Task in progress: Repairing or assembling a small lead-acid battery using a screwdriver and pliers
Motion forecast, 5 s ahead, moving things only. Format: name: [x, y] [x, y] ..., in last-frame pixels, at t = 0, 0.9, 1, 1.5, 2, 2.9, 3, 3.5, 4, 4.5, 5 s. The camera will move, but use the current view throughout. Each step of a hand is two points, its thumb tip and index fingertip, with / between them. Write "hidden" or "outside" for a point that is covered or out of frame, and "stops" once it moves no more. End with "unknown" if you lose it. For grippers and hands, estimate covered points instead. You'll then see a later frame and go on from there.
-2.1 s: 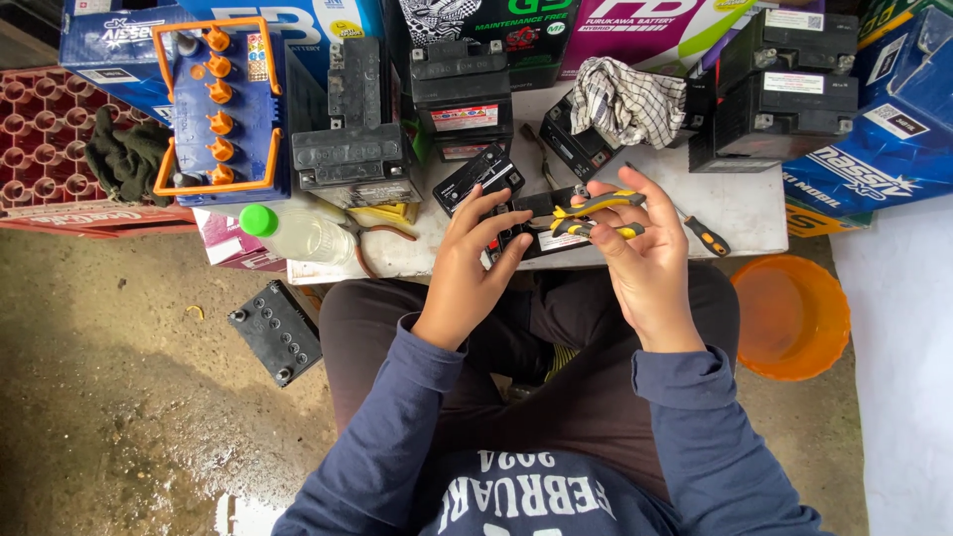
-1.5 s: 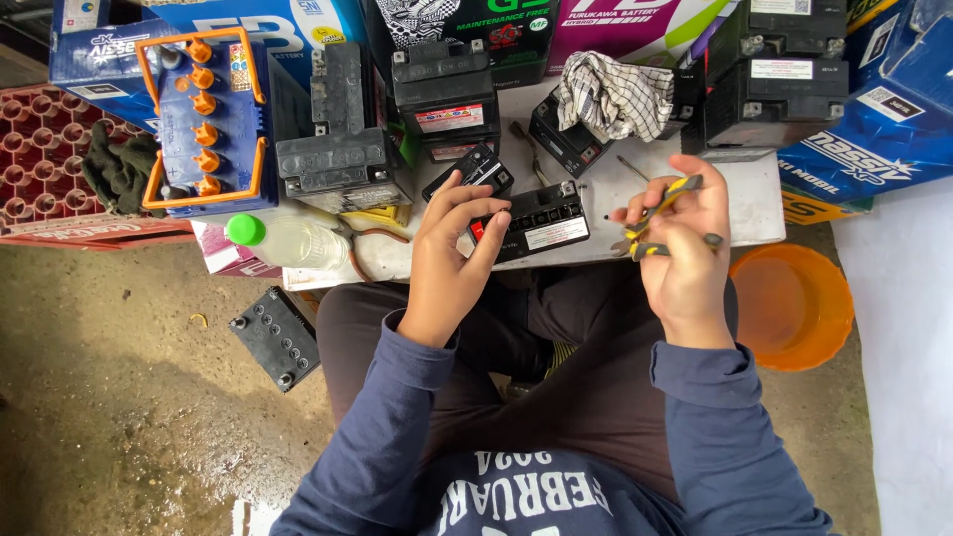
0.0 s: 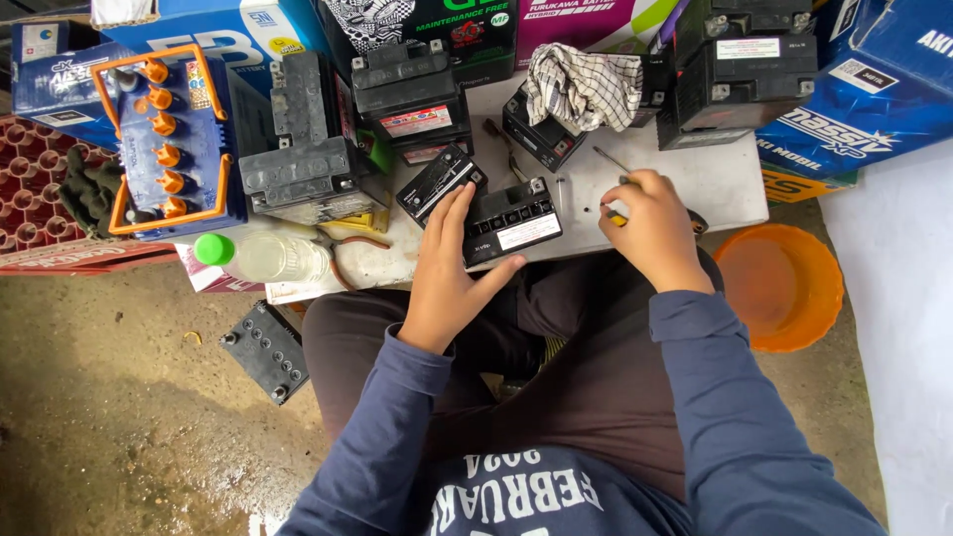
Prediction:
yellow and grey handled pliers: [615, 214] [631, 210] [643, 205] [582, 215] [528, 227] [539, 223] [542, 223] [528, 216] [535, 208] [537, 210] [545, 210]
right hand: [607, 213]/[610, 203] [611, 216]/[628, 175] [617, 209]/[633, 169] [558, 260]/[620, 153] [505, 270]/[543, 175] [520, 239]/[572, 181] [523, 239]/[575, 180] [507, 253]/[540, 146] [514, 234]/[559, 150] [516, 240]/[558, 152] [532, 228]/[578, 160]

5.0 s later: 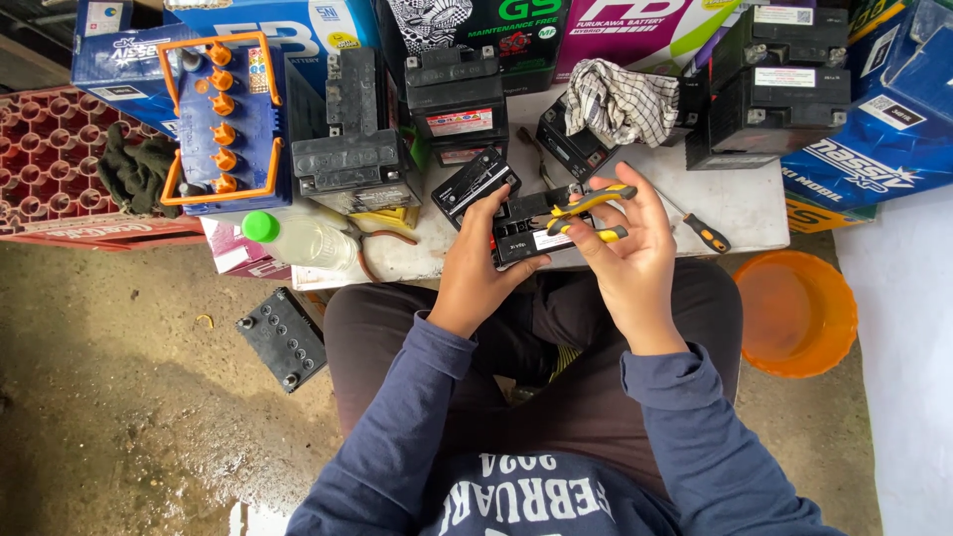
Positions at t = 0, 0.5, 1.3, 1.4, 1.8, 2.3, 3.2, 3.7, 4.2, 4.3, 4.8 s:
yellow and grey handled pliers: [585, 213] [574, 222] [591, 211] [592, 211] [613, 217] [617, 220] [644, 225] [667, 210] [630, 221] [629, 221] [634, 227]
small black battery with white label and open cells: [535, 228] [532, 228] [537, 227] [537, 228] [547, 221] stops
left hand: [547, 260]/[507, 182] [548, 259]/[507, 183] [546, 263]/[506, 180] [540, 256]/[519, 195] [527, 238]/[532, 229] [526, 228]/[523, 221] [588, 217]/[586, 213] [530, 207]/[521, 187] [521, 207]/[521, 185] stops
right hand: [572, 228]/[621, 168] [546, 252]/[598, 173] [590, 208]/[623, 172] [592, 209]/[626, 173] [616, 214]/[650, 182] [624, 216]/[656, 185] [590, 216]/[598, 208] [646, 208]/[653, 197] [627, 233]/[629, 232] [628, 232]/[627, 231] [634, 237]/[628, 221]

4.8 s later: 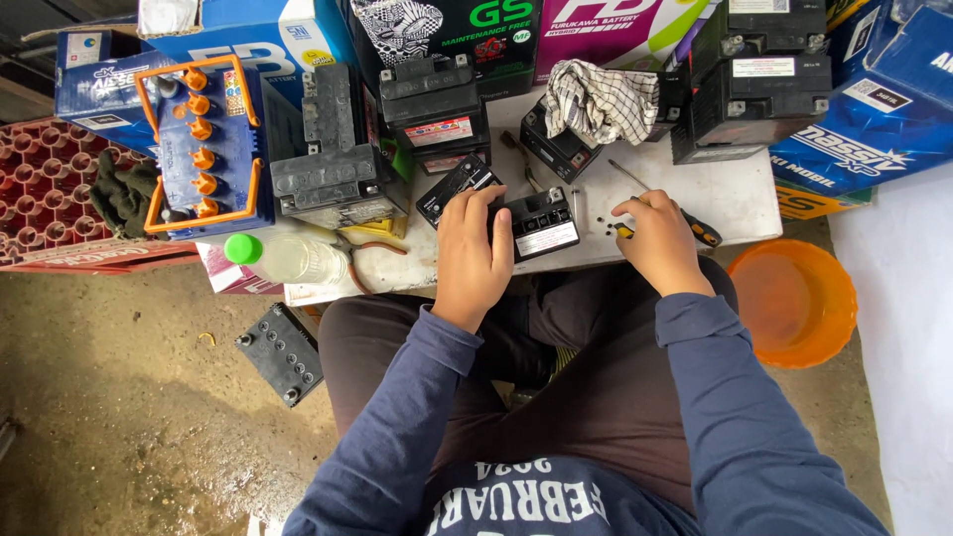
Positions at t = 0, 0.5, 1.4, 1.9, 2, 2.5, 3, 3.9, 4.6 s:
yellow and grey handled pliers: [625, 225] [668, 183] [568, 227] [561, 202] [559, 201] [558, 199] [564, 202] [580, 208] [579, 210]
left hand: [503, 211]/[504, 190] [493, 209]/[507, 193] [489, 210]/[504, 188] [489, 211]/[503, 188] [489, 211]/[503, 188] [489, 212]/[502, 187] [489, 213]/[502, 187] [492, 213]/[501, 189] [504, 228]/[507, 214]
right hand: [625, 235]/[619, 218] [623, 196]/[726, 126] [546, 266]/[595, 184] [561, 239]/[570, 132] [559, 240]/[564, 132] [557, 230]/[565, 142] [560, 233]/[578, 152] [577, 226]/[608, 164] [567, 229]/[612, 166]

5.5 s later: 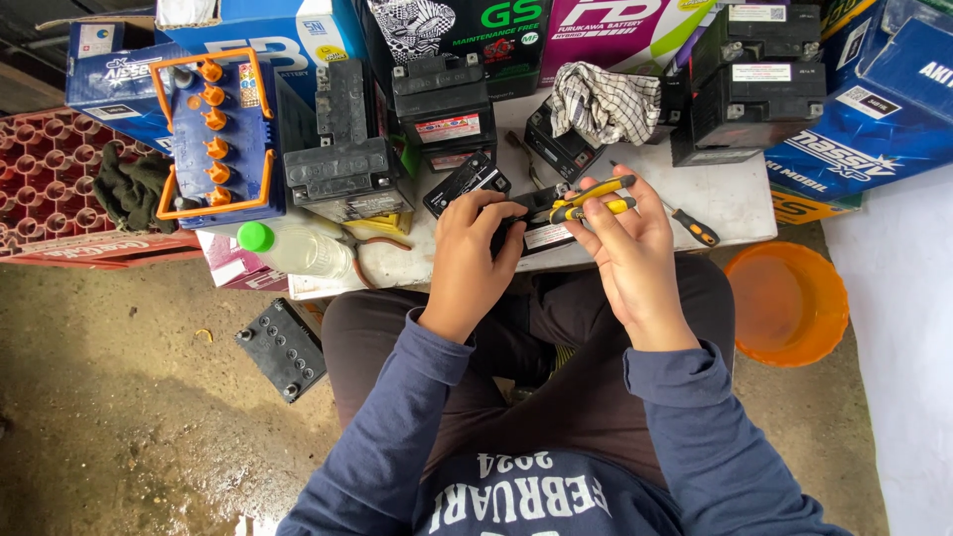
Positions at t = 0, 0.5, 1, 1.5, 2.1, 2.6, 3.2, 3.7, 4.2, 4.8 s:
yellow and grey handled pliers: [588, 203] [595, 203] [652, 222] [623, 226] [662, 199] [630, 205] [634, 205] [640, 217] [640, 220] [668, 200]
left hand: [518, 225]/[521, 211] [531, 228]/[529, 214] [522, 210]/[521, 206] [571, 227]/[569, 218] [544, 212]/[532, 175] [523, 205]/[524, 178] [518, 201]/[523, 176] [519, 201]/[522, 176] [521, 201]/[523, 176] [544, 218]/[522, 173]
right hand: [588, 201]/[613, 170] [605, 195]/[613, 174] [636, 212]/[659, 178] [589, 223]/[576, 216] [638, 197]/[641, 188] [617, 218]/[618, 212] [623, 220]/[626, 214] [629, 227]/[629, 216] [634, 229]/[626, 216] [626, 208]/[669, 158]

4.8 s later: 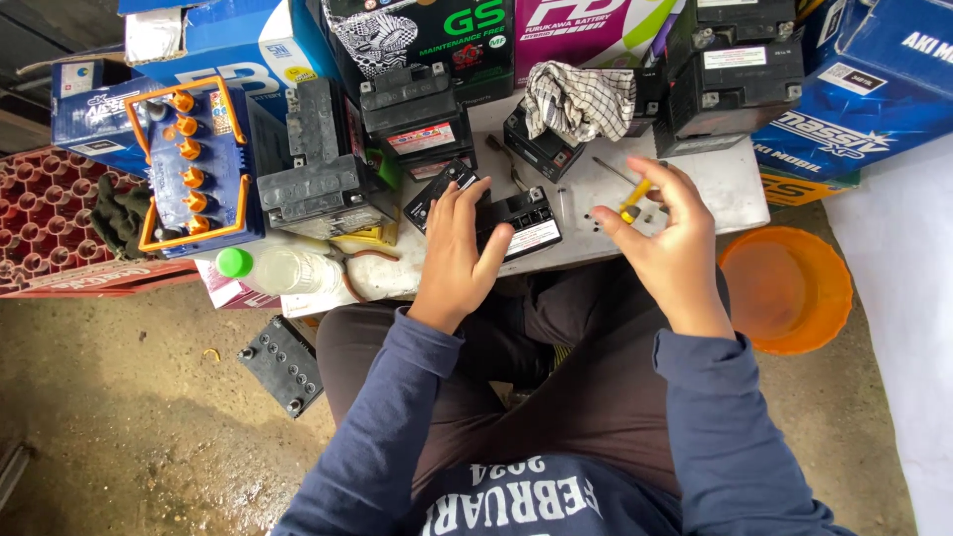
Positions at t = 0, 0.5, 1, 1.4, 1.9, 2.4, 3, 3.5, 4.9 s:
yellow and grey handled pliers: [636, 201] [563, 210] [538, 201] [556, 209] [540, 209] [561, 208] [563, 208] [581, 209] [615, 225]
left hand: [511, 228]/[488, 183] [525, 265]/[474, 179] [521, 262]/[470, 180] [520, 263]/[469, 181] [521, 263]/[469, 180] [523, 266]/[467, 178] [523, 267]/[470, 179] [526, 257]/[497, 190] [567, 225]/[558, 216]
right hand: [594, 212]/[633, 158] [542, 251]/[582, 155] [529, 250]/[533, 139] [536, 235]/[576, 159] [528, 252]/[545, 149] [549, 230]/[598, 150] [553, 226]/[596, 156] [582, 207]/[617, 168] [568, 229]/[567, 211]

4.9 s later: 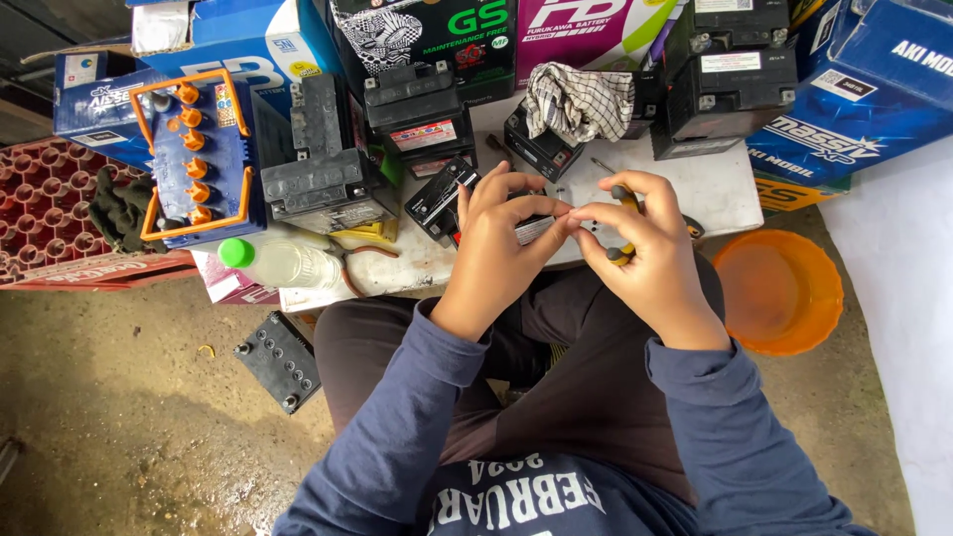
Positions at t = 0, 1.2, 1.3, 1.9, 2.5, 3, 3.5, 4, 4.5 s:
yellow and grey handled pliers: [624, 223] [610, 189] [608, 189] [608, 196] [610, 206] [629, 183] [578, 202] [565, 193] [581, 195]
left hand: [577, 222]/[567, 214] [486, 202]/[497, 176] stops
right hand: [576, 226]/[577, 208] [597, 205]/[598, 200] [597, 204]/[597, 200] [595, 209]/[595, 206] [599, 214]/[598, 195] [607, 207]/[683, 159] [565, 240]/[610, 145] [551, 233]/[576, 127] [566, 216]/[606, 144]

